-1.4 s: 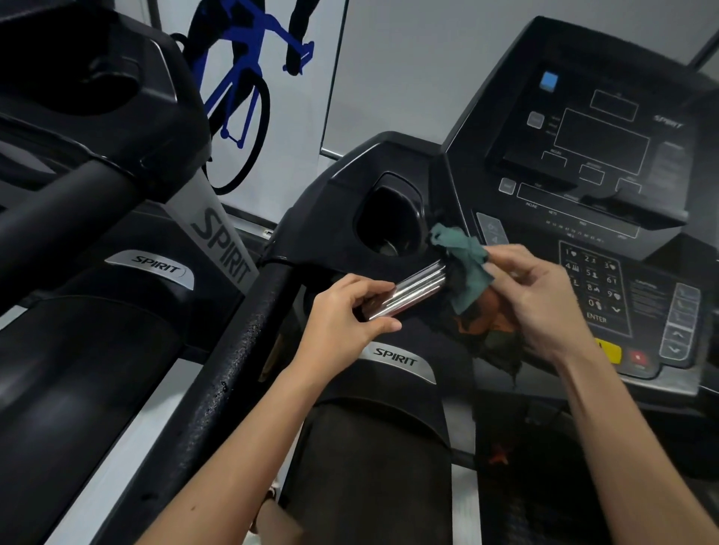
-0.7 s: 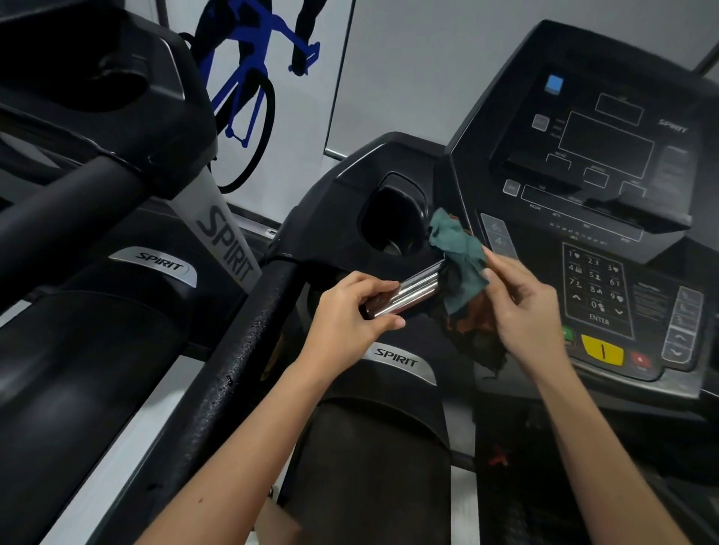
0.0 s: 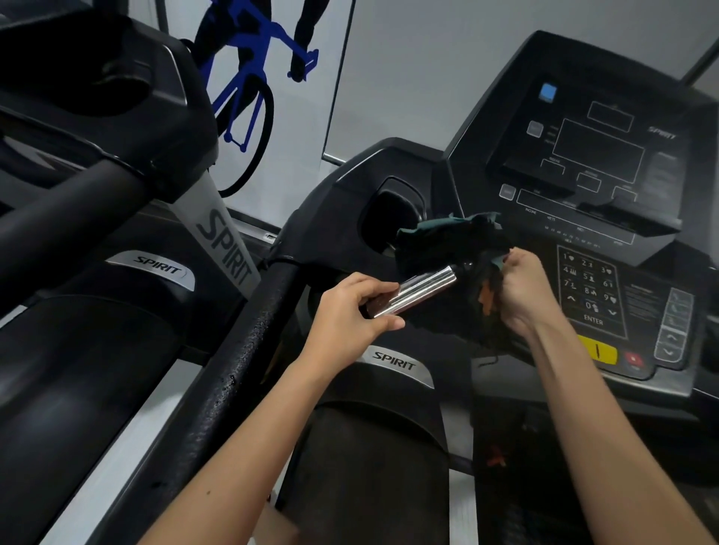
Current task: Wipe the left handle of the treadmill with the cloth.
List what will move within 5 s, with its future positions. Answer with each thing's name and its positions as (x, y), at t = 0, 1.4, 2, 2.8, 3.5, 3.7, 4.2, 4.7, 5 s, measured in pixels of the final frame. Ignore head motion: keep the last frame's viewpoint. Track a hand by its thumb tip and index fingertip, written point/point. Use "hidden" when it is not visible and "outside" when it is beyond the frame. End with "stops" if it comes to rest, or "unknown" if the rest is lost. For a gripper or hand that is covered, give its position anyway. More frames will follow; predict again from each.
teal, orange and dark green cloth: (477, 264) (450, 287) (462, 296) (456, 300) (381, 328) (377, 332) (367, 333) (335, 391) (321, 399)
left hand: (405, 321)/(400, 280) (427, 328)/(409, 278) (480, 293)/(458, 241) (464, 278)/(456, 248) (380, 327)/(385, 287) (374, 332)/(383, 291) (370, 326)/(364, 272) (338, 376)/(348, 331) (312, 364)/(305, 371)
right hand: (471, 264)/(474, 264) (452, 269)/(475, 245) (524, 256)/(514, 260) (483, 269)/(470, 269) (477, 255)/(466, 246) (478, 254)/(468, 243) (412, 332)/(414, 325) (362, 350)/(360, 361) (360, 366)/(358, 360)

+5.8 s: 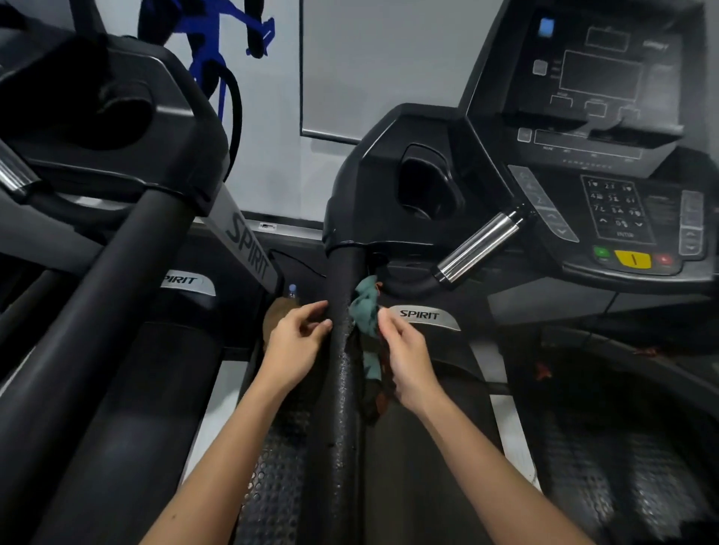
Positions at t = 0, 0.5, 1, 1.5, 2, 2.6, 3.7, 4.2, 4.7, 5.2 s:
teal, orange and dark green cloth: (368, 326) (369, 301) (371, 306) (372, 350) (365, 282) (361, 283) (370, 269) (357, 268) (375, 324) (374, 337)
left hand: (327, 319)/(326, 299) (332, 320)/(327, 301) (334, 316)/(329, 297) (336, 315)/(333, 291) (339, 316)/(336, 276) stops
right hand: (373, 314)/(363, 309) (374, 305)/(366, 280) (381, 308)/(369, 285) (375, 359)/(359, 343) (374, 292)/(364, 270) (368, 286)/(359, 271) (376, 273)/(365, 259) (355, 267)/(345, 257) (369, 327)/(364, 310) (373, 345)/(363, 331)

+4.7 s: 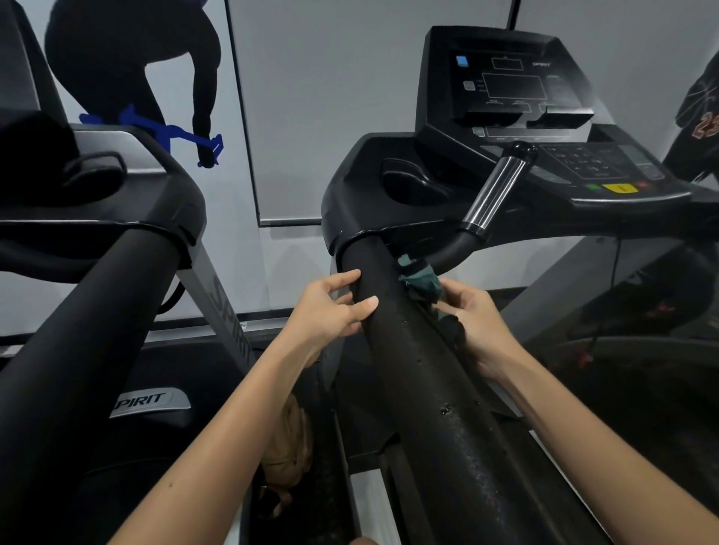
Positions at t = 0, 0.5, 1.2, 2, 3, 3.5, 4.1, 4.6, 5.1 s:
teal, orange and dark green cloth: (425, 290) (430, 299) (391, 244) (378, 261) (399, 279) (431, 296) (392, 273) (371, 275) (374, 264)
left hand: (373, 299)/(359, 270) (373, 298)/(359, 270) (374, 299)/(358, 270) (375, 301)/(369, 275) (374, 303)/(357, 274) (374, 301)/(357, 274) (355, 282)/(357, 272) (312, 267)/(304, 255) (375, 264)/(374, 245)
right hand: (419, 297)/(407, 278) (431, 313)/(417, 294) (408, 249)/(392, 250) (374, 267)/(367, 258) (405, 281)/(393, 275) (426, 300)/(414, 284) (375, 258)/(370, 252) (435, 241)/(416, 232) (441, 255)/(420, 243)

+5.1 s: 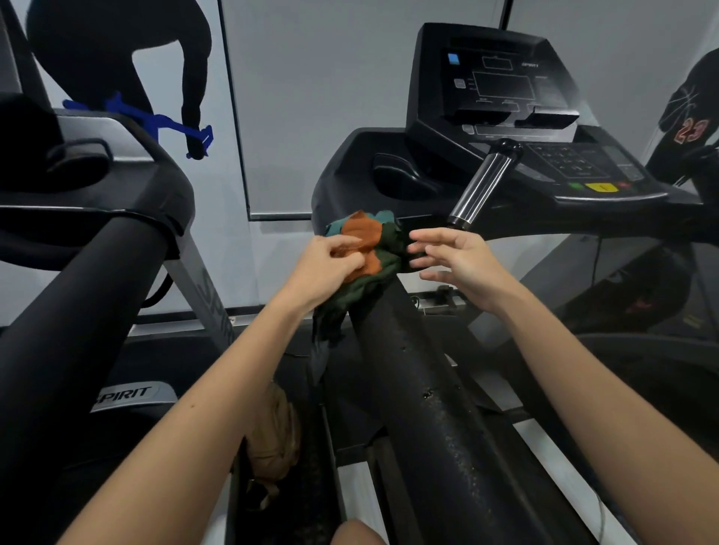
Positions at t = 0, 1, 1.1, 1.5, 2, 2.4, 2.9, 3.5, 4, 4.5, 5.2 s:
teal, orange and dark green cloth: (362, 256) (357, 235) (368, 230) (333, 263) (337, 255) (356, 236) (330, 280) (356, 229) (340, 238) (329, 282) (335, 314)
left hand: (363, 256)/(363, 238) (357, 247)/(362, 233) (366, 237)/(376, 229) (328, 253)/(336, 239) (341, 250)/(345, 233) (353, 242)/(363, 224) (329, 264)/(334, 248) (340, 239)/(352, 228) (339, 247)/(350, 227) (334, 263)/(336, 253) (342, 297)/(346, 282)
right hand: (427, 248)/(408, 237) (387, 261)/(381, 251) stops

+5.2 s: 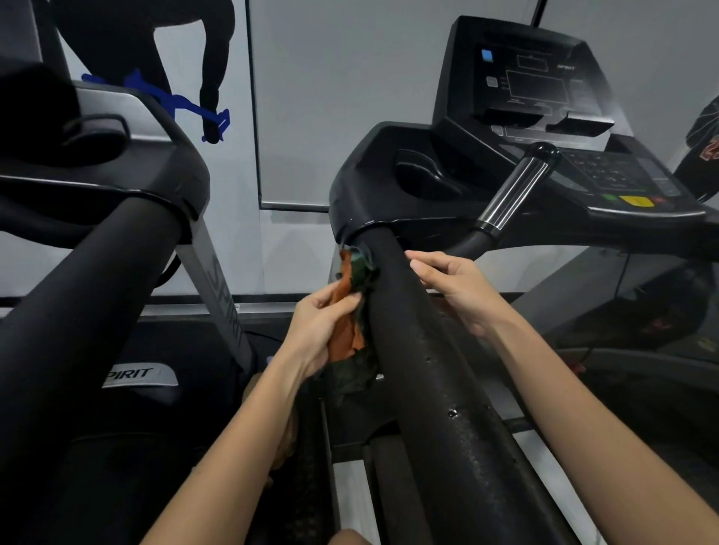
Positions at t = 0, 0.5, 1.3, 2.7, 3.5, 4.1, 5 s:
teal, orange and dark green cloth: (351, 315) (359, 274) (369, 309) (375, 351) (378, 295) (405, 331) (407, 299)
left hand: (359, 297)/(363, 282) (383, 274)/(374, 243) (371, 320)/(381, 288) (368, 361)/(385, 338) (387, 288)/(396, 266) (398, 342)/(395, 281) (406, 311)/(409, 281)
right hand: (411, 263)/(401, 252) (412, 264)/(403, 252) (410, 265)/(399, 257) (417, 277)/(406, 265) (424, 273)/(408, 265) (437, 344)/(416, 285) (420, 301)/(413, 276)

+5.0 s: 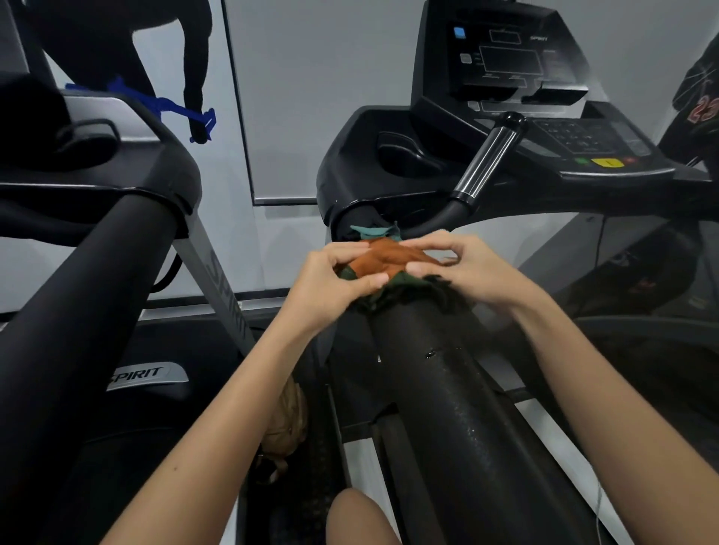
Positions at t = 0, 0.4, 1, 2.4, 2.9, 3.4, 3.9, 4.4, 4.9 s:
teal, orange and dark green cloth: (389, 265) (405, 290) (398, 266) (429, 263) (415, 241) (421, 258) (458, 285) (463, 293) (450, 295)
left hand: (388, 276)/(389, 248) (404, 311)/(400, 291) (396, 275)/(398, 260) (376, 273)/(355, 254) (386, 295)/(368, 265) stops
right hand: (400, 266)/(394, 244) (429, 297)/(424, 288) (415, 275)/(408, 257) (418, 278)/(399, 301) (407, 254)/(392, 257) (419, 274)/(404, 262) (447, 308)/(435, 294) (443, 323)/(432, 317) (437, 320)/(418, 323)

